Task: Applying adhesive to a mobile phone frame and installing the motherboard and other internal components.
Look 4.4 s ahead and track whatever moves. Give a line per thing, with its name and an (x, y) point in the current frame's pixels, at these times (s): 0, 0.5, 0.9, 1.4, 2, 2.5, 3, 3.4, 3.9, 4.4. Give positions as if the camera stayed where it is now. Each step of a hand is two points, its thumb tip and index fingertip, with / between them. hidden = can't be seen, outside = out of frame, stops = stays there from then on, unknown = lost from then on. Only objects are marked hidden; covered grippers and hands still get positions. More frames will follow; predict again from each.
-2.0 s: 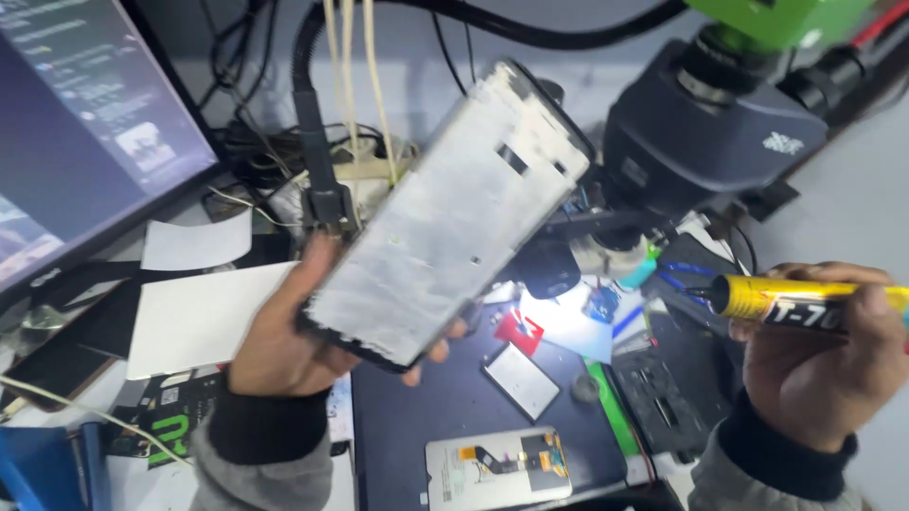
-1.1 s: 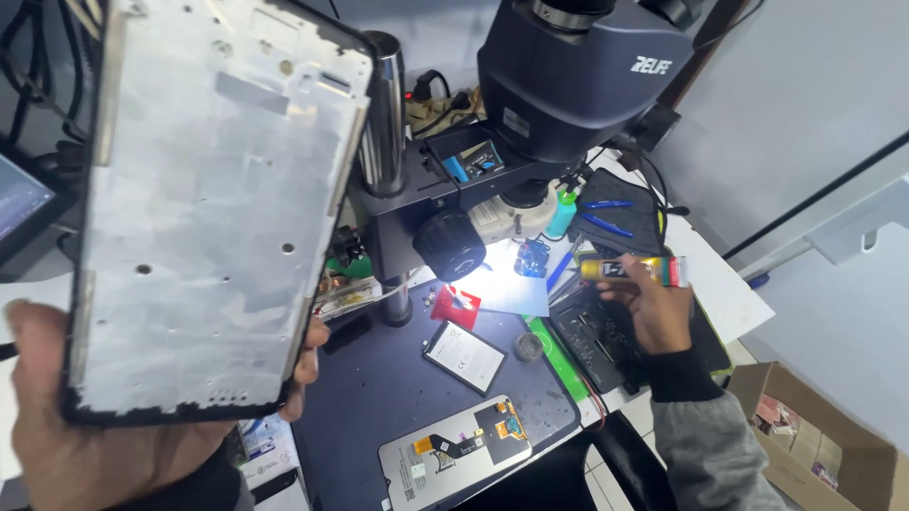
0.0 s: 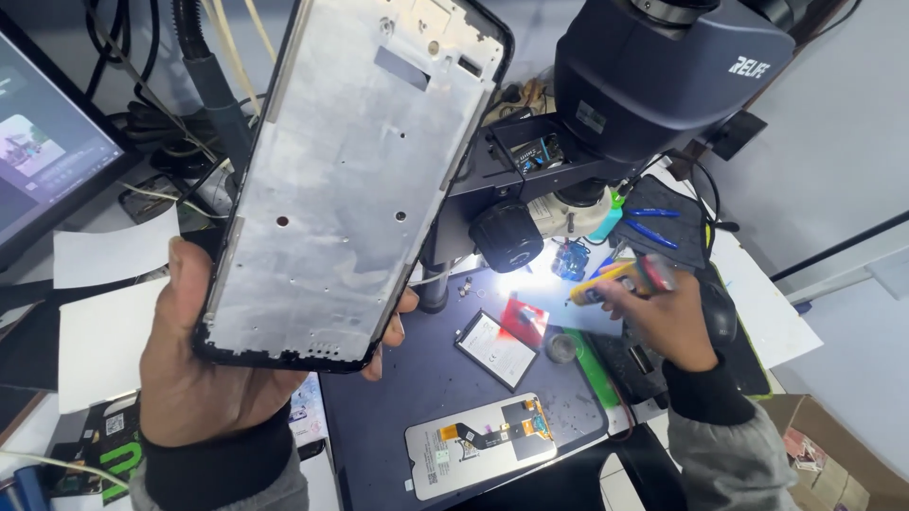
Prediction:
phone frame with silver plate: (351, 177) (351, 179) (408, 198) (452, 272) (451, 265) (447, 265) (446, 265) (446, 269) stops
yellow T-7000 glue tube: (621, 280) (689, 271) (742, 283) (666, 273) (628, 243) (625, 236) (628, 233) (639, 227) (665, 216) (690, 207)
light blue thin sheet: (578, 311) (555, 321) stops
left hand: (183, 246)/(355, 210) (190, 242)/(354, 203) (294, 252)/(419, 247) (350, 266)/(437, 292) (368, 255)/(407, 296) (365, 255)/(429, 292) (366, 254)/(431, 293) (368, 254)/(440, 286) (366, 259)/(442, 284) (365, 267)/(431, 289)
right hand: (607, 280)/(610, 286) (748, 254)/(729, 254) (784, 289)/(734, 251) (671, 250)/(631, 223) (640, 213)/(598, 206) (639, 206)/(598, 202) (648, 204)/(597, 201) (673, 193)/(615, 198) (706, 184)/(638, 187) (737, 171)/(670, 176)

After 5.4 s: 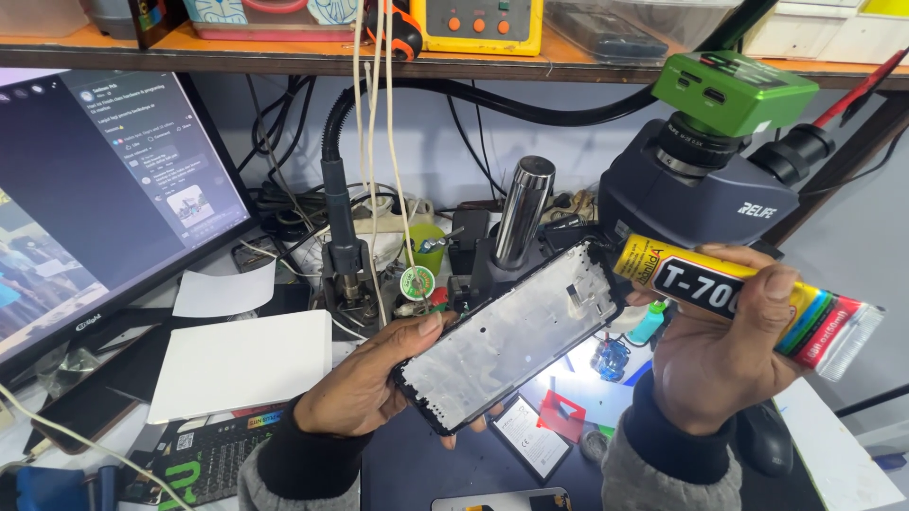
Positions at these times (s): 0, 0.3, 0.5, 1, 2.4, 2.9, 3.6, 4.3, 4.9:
phone frame with silver plate: (508, 336) (507, 336) (507, 334) (505, 336) (503, 334) (499, 332) (508, 304) (516, 313) (508, 310)
yellow T-7000 glue tube: (743, 298) (743, 299) (747, 298) (745, 299) (748, 307) (756, 312) (741, 315) (706, 296) (706, 294)
left hand: (438, 322)/(499, 356) (437, 321)/(498, 354) (437, 321)/(498, 353) (433, 322)/(497, 345) (429, 322)/(493, 347) (426, 321)/(488, 346) (435, 319)/(510, 327) (455, 332)/(503, 311) (429, 356)/(438, 315)
right hand: (778, 276)/(732, 275) (780, 277)/(731, 274) (781, 278)/(735, 273) (777, 277)/(729, 272) (784, 285)/(724, 278) (782, 289)/(723, 279) (751, 308)/(734, 264) (726, 284)/(706, 258) (727, 279)/(697, 257)

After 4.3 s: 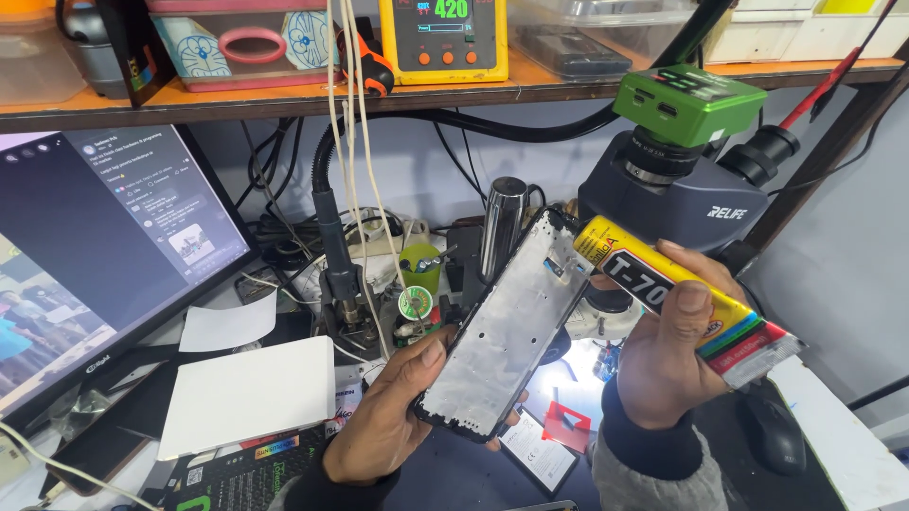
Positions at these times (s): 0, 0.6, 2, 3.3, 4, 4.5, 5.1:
phone frame with silver plate: (503, 325) (501, 322) (469, 306) (463, 300) (457, 298) (399, 288) (405, 427)
yellow T-7000 glue tube: (682, 297) (682, 295) (683, 303) (691, 305) (741, 322) (729, 476) outside
left hand: (443, 348)/(492, 324) (425, 373)/(433, 332) (393, 334)/(469, 322) (393, 334)/(461, 319) (383, 329)/(457, 309) (323, 368)/(417, 318) (351, 489)/(412, 446)
right hand: (698, 284)/(680, 260) (699, 279)/(672, 258) (700, 280)/(677, 270) (701, 277)/(679, 275) (772, 301)/(739, 294) (675, 510)/(678, 454) outside

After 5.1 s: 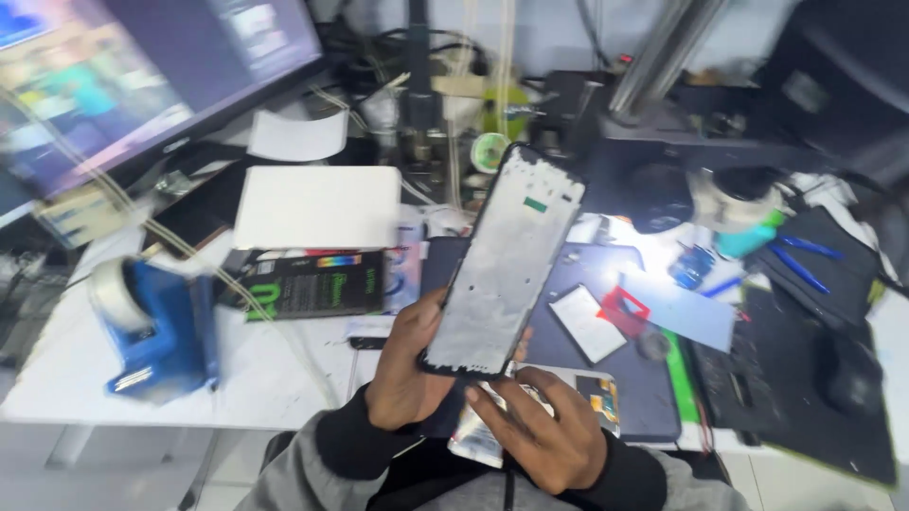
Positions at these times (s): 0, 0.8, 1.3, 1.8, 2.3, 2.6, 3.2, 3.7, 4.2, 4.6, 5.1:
phone frame with silver plate: (503, 263) (347, 157) (399, 200) (481, 112) (535, 101) (556, 108) (562, 114) (567, 117) (579, 132) (580, 139) (601, 150)
yellow T-7000 glue tube: (490, 419) (354, 335) (370, 344) (419, 297) (474, 273) (479, 279) (476, 280) (475, 282) (474, 288) stops
small white glue cap: hidden hidden hidden (566, 217) (619, 188) (620, 186) (620, 184) hidden hidden hidden hidden
left hand: (440, 304)/(502, 284) (273, 238)/(345, 198) (316, 230)/(399, 217) (345, 162)/(441, 170) (398, 139)/(469, 140) (411, 149)/(476, 150) (420, 141)/(496, 147) (427, 144)/(507, 152) (433, 153)/(505, 157) (441, 153)/(499, 155) (463, 155)/(552, 189)
right hand: (486, 404)/(474, 392) (420, 263)/(419, 242) (424, 239)/(421, 230) (569, 233)/(565, 211) (643, 184)/(622, 177) (638, 184)/(619, 178) (632, 185)/(613, 177) (623, 192)/(610, 176) (587, 217)/(580, 202) (588, 218)/(573, 241) (588, 222)/(561, 250)

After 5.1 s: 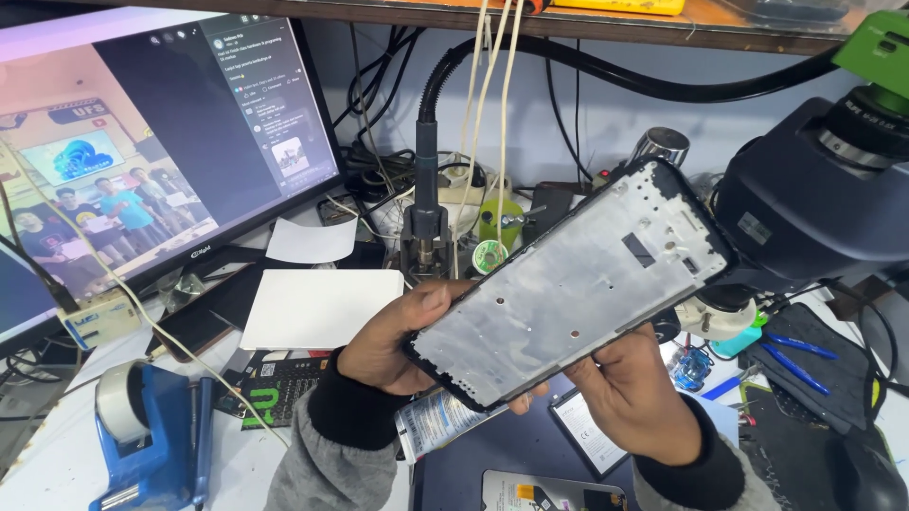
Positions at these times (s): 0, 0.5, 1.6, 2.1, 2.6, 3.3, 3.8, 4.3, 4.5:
phone frame with silver plate: (565, 284) (553, 284) (456, 403) (385, 382) (467, 441) (478, 397) (474, 434) (495, 417) (493, 419)
yellow T-7000 glue tube: (454, 413) (444, 410) (342, 491) (364, 426) (378, 382) stops
left hand: (446, 292)/(527, 315) (446, 311)/(528, 313) (324, 437)/(396, 438) (311, 418)/(384, 422) (429, 421)/(457, 463) (405, 418)/(446, 394) (461, 453)/(459, 375) (501, 466)/(467, 379) (500, 462)/(470, 372)
right hand: (563, 342)/(542, 366) (550, 339)/(508, 359) (475, 364)/(489, 392) (530, 380)/(504, 360) (501, 475)/(474, 400) (468, 461)/(499, 380) (478, 476)/(462, 403) (521, 472)/(528, 462) (499, 470)/(485, 418)

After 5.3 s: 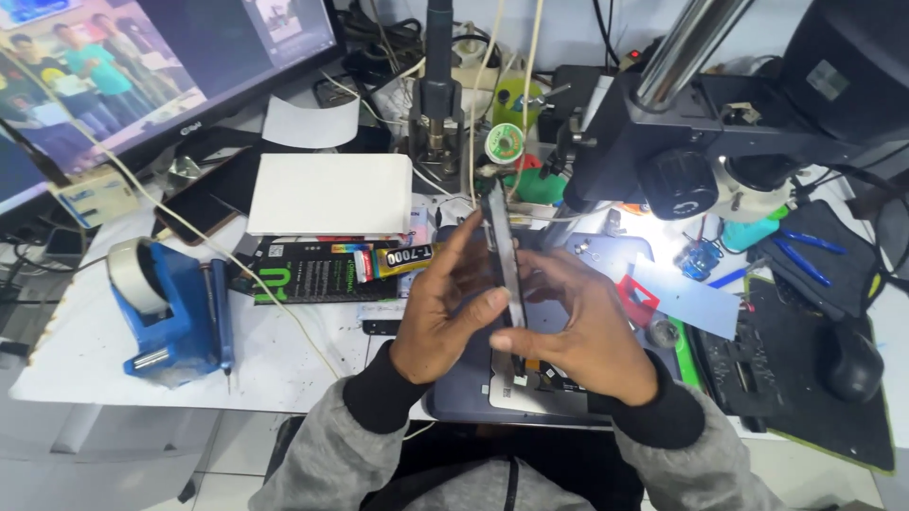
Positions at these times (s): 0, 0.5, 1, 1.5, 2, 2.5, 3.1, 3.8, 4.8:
phone frame with silver plate: (504, 273) (462, 216) (506, 141) (405, 74) (393, 90) (393, 82) (489, 146) (491, 172) (408, 85)
phone display panel with flex cable: (547, 386) (549, 386) (551, 379) (577, 323) (589, 167) (594, 64) (604, 64) (604, 69) (624, 50)
left hand: (498, 293)/(476, 207) (442, 215)/(429, 139) (467, 135)/(450, 45) (356, 81)/outside (341, 78)/outside (361, 95)/outside (421, 174)/(492, 60) (418, 215)/(485, 93) (378, 94)/outside
right hand: (493, 341)/(509, 257) (574, 437)/(560, 350) (583, 437)/(566, 349) (603, 337)/(561, 314) (646, 136)/(530, 126) (594, 120)/(586, 54) (598, 109)/(599, 61) (593, 109)/(608, 54) (606, 122)/(629, 33)

